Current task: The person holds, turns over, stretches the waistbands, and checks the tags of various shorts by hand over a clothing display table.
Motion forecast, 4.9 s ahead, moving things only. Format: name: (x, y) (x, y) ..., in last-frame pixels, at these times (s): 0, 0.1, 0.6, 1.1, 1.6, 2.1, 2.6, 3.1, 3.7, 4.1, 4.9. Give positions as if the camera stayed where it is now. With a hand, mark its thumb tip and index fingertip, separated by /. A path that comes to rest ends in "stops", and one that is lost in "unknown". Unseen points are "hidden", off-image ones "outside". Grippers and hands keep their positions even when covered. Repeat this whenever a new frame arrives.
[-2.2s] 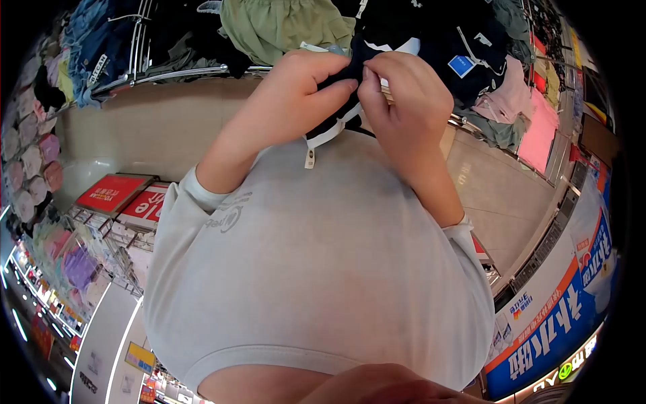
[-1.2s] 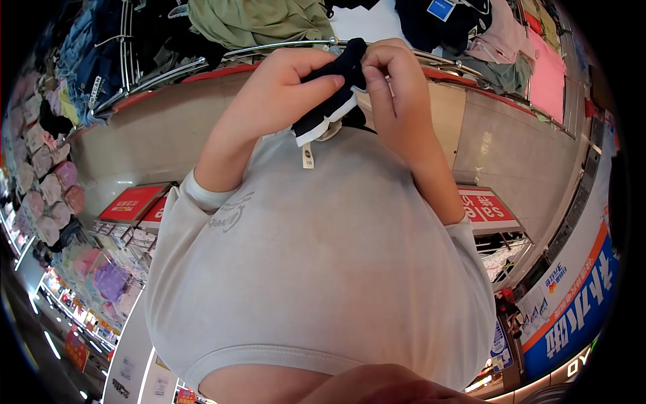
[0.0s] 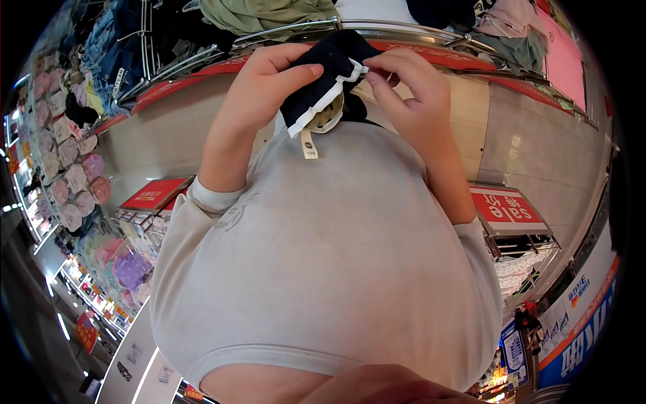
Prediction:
olive shorts with navy, white-trimmed waistband: (325, 81) (325, 85) (317, 110) (311, 129) (317, 116) (318, 99) (324, 76) (311, 36) (289, 8) outside outside
left hand: (319, 68)/(334, 60) (319, 73)/(334, 65) (314, 102)/(327, 94) (301, 112)/(318, 100) (295, 107)/(315, 88) (273, 93)/(307, 74) (247, 47)/(266, 35) (237, 18)/(259, 3) (243, 2)/outside outside outside
right hand: (374, 75)/(373, 64) (365, 80)/(365, 69) (358, 101)/(356, 98) (351, 135)/(349, 137) (376, 99)/(371, 91) (365, 91)/(362, 66) (396, 70)/(379, 45) (394, 27)/(374, 6) outside outside outside

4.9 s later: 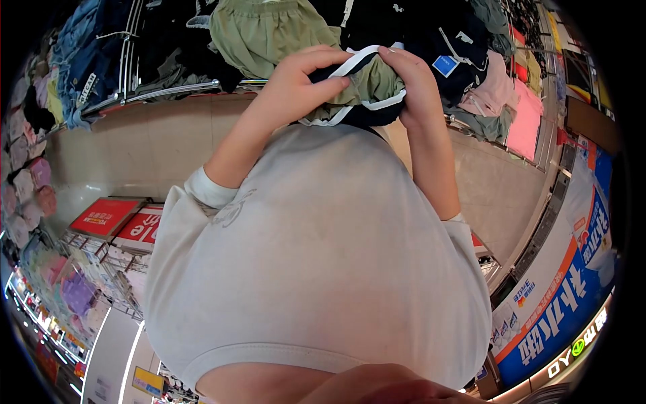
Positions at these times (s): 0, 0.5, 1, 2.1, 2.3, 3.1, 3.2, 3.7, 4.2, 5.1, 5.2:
olive shorts with navy, white-trimmed waistband: (361, 87) (347, 54) (347, 38) (376, 60) (383, 66) (397, 86) (397, 88) (400, 100) (398, 106) (367, 90) (367, 88)
left hand: (344, 81)/(352, 65) (339, 34)/(348, 28) (343, 17)/(354, 12) (371, 58)/(380, 27) (381, 65)/(394, 32) (389, 83)/(404, 55) (389, 85)/(405, 58) (385, 99)/(400, 70) (391, 103)/(405, 74) (352, 81)/(356, 63) (355, 78)/(358, 59)
right hand: (382, 48)/(369, 54) (373, 50)/(379, 41) (364, 33)/(368, 29) (400, 53)/(401, 49) (406, 64)/(406, 58) (419, 81)/(417, 84) (423, 84)/(419, 88) (439, 96)/(433, 91) (417, 108)/(419, 105) (396, 106)/(393, 107) (397, 100)/(393, 101)

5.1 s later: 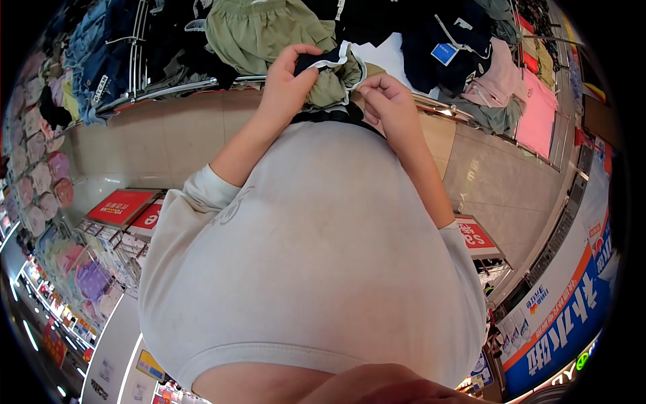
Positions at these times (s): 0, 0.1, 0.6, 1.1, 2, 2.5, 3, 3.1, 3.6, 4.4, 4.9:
olive shorts with navy, white-trimmed waistband: (331, 78) (332, 75) (330, 79) (322, 81) (326, 70) (326, 89) (321, 115) (318, 118) (267, 17) (255, 21) (255, 21)
left hand: (316, 70)/(320, 52) (317, 67)/(320, 49) (315, 72)/(318, 50) (314, 73)/(318, 53) (306, 57)/(307, 37) (322, 94)/(324, 73) (330, 143)/(331, 122) (329, 147)/(332, 125) outside (361, 50)/(368, 37) (356, 29)/(359, 21)
right hand: (363, 91)/(361, 92) (363, 85)/(361, 86) (338, 88)/(338, 89) (331, 78)/(326, 81) (381, 79)/(385, 83) (393, 118)/(387, 111) (386, 153)/(386, 154) (379, 162)/(384, 153) (376, 126)/(380, 108) outside outside

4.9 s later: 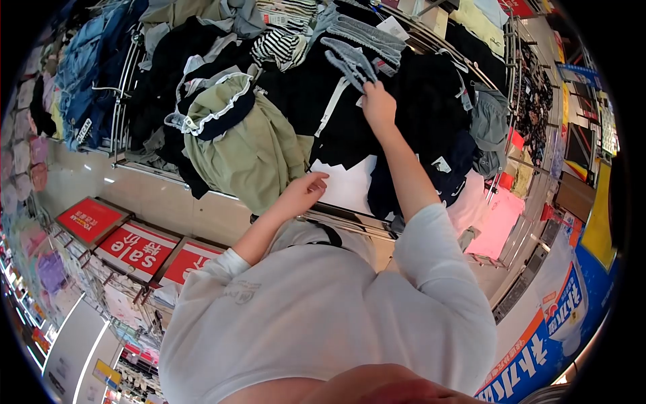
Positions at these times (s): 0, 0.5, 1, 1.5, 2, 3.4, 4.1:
black shorts with grey waistband: (345, 73) (325, 124) (314, 176) (346, 237) (363, 269) (386, 306) (376, 294)
black shorts with grey waistband: (353, 55) (331, 101) stops
left hand: (321, 193)/(328, 180) (329, 141)/(333, 139) (326, 183)/(327, 164) (324, 200)/(342, 200) (324, 237)/(358, 235) (379, 319)/(375, 318) (368, 307)/(371, 304)
right hand: (369, 94)/(368, 89) (358, 147)/(359, 140) (328, 213)/(348, 193) (385, 227)/(369, 219) (410, 247)/(387, 243) (401, 284)/(379, 288) (368, 294)/(363, 279)

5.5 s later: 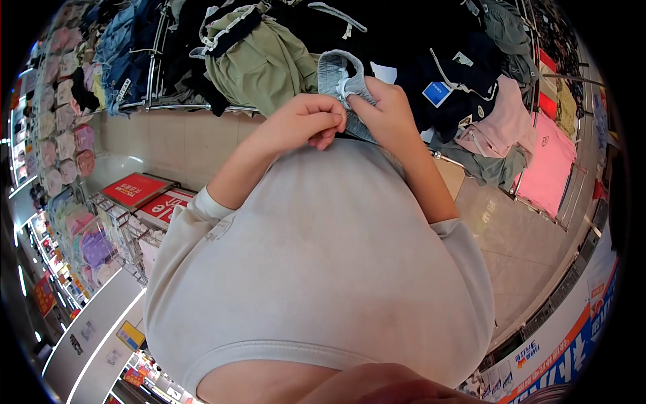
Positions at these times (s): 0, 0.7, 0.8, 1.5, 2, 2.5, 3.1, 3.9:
black shorts with grey waistband: (345, 89) (346, 87) (351, 86) (355, 95) (358, 111) (362, 104) (391, 101) (376, 107)
left hand: (338, 119)/(342, 127) (334, 100)/(341, 109) (342, 113)/(346, 122) (271, 129)/(275, 118) (334, 85)/(341, 71) (323, 70)/(339, 67) (341, 108)/(355, 97) (354, 82)/(357, 56)
right hand: (352, 97)/(360, 100) (350, 101)/(353, 101) (358, 90)/(357, 92) (362, 88)/(354, 81) (384, 122)/(372, 102) (397, 104)/(386, 87) (413, 84)/(404, 66) (403, 107)/(386, 82)

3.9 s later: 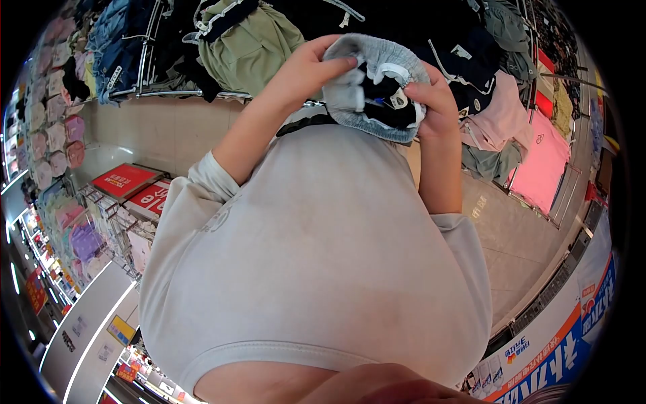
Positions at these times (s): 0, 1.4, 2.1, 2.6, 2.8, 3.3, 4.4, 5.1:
black shorts with grey waistband: (376, 88) (326, 63) (357, 75) (351, 71) (342, 59) (347, 81) (332, 91) (343, 104)
left hand: (355, 63)/(358, 37) (206, 40)/(223, 29) (324, 84)/(329, 44) (281, 50)/(293, 35) (266, 43)/(276, 32) (309, 61)/(317, 45) (272, 55)/(293, 54) (361, 96)/(369, 60)
right hand: (406, 88)/(388, 63) (462, 80)/(450, 53) (416, 66)/(395, 38) (416, 61)/(398, 42) (419, 52)/(405, 33) (412, 53)/(405, 37) (405, 78)/(388, 64) (382, 102)/(353, 65)

